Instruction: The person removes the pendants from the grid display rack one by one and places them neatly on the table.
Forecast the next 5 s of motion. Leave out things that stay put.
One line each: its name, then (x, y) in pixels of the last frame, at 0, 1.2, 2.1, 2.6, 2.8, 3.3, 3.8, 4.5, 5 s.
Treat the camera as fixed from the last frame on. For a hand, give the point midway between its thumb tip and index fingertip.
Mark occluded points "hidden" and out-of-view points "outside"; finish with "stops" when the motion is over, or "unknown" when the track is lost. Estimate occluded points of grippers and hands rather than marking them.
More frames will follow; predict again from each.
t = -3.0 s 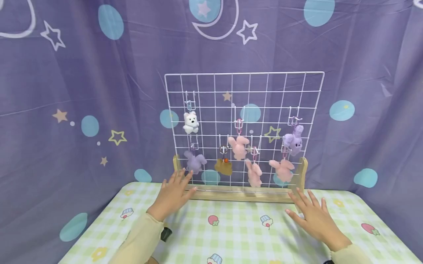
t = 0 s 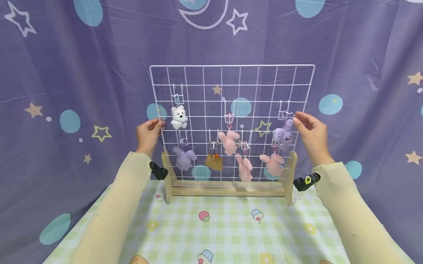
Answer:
purple plush bunny pendant: (283, 137) (283, 137) (286, 135) (287, 136) (286, 136) (283, 150) (283, 192) (275, 248) (272, 250)
right hand: (290, 116) (283, 114) (287, 112) (290, 110) (290, 110) (288, 122) (288, 162) (278, 224) (271, 247)

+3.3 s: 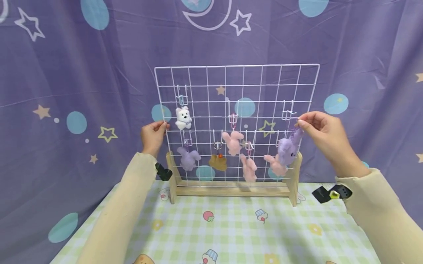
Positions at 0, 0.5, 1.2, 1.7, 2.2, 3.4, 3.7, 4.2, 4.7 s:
purple plush bunny pendant: (288, 150) (288, 193) (280, 248) (277, 251) (275, 252) (267, 242) stops
right hand: (292, 122) (293, 163) (283, 225) (276, 248) (273, 233) (271, 219) (268, 222) (267, 222) (274, 199)

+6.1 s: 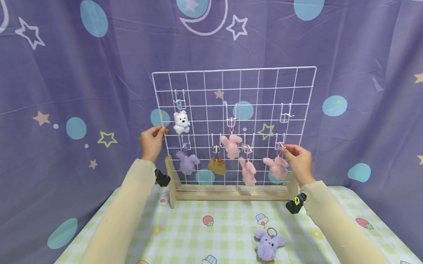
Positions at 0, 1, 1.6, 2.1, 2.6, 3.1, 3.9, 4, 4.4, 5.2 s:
pink plush bunny pendant: (278, 168) (281, 166) (284, 166) (285, 169) (275, 188) (252, 218) (237, 241) (234, 242) (236, 247) (242, 242)
right hand: (277, 147) (280, 145) (281, 144) (283, 145) (272, 163) (248, 195) (228, 220) (226, 221) (230, 227) (236, 219)

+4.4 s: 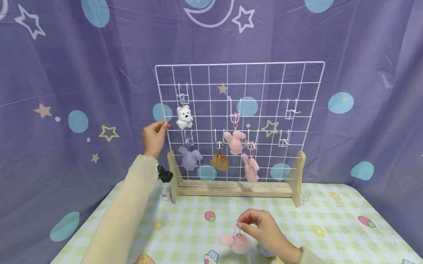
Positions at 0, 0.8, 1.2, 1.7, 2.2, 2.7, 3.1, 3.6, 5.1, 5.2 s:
pink plush bunny pendant: (239, 243) (244, 238) (241, 234) (240, 231) stops
pink plush bunny pendant: (251, 169) (251, 169) (251, 169) (251, 169) (251, 169) (251, 169) (251, 169) (249, 169) (253, 177) (250, 179)
right hand: (233, 223) (239, 215) (240, 208) (242, 207) (247, 196) (250, 159) (250, 149) (247, 151) (248, 151) (245, 154)

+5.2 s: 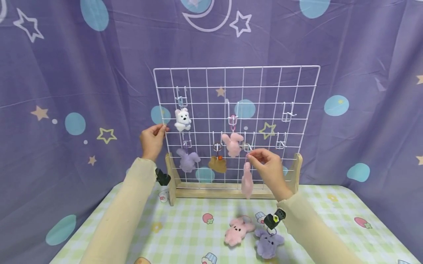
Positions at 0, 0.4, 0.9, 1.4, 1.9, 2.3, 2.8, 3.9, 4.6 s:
pink plush bunny pendant: (247, 181) (236, 197) (224, 219) (219, 227) (218, 224) (219, 223) (222, 224) stops
right hand: (243, 156) (230, 169) (218, 189) (212, 199) (209, 198) (212, 196) (220, 198) (228, 160) (229, 125)

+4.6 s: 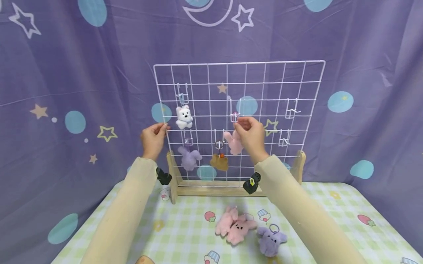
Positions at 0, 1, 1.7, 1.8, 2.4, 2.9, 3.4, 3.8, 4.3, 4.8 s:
pink plush bunny pendant: (235, 143) (234, 142) (239, 142) (240, 142) (237, 144) (229, 168) (228, 195) (227, 214) (217, 241) (219, 254)
right hand: (232, 122) (232, 122) (232, 113) (232, 112) (231, 113) (222, 138) (219, 167) (215, 191) (207, 217) (211, 230)

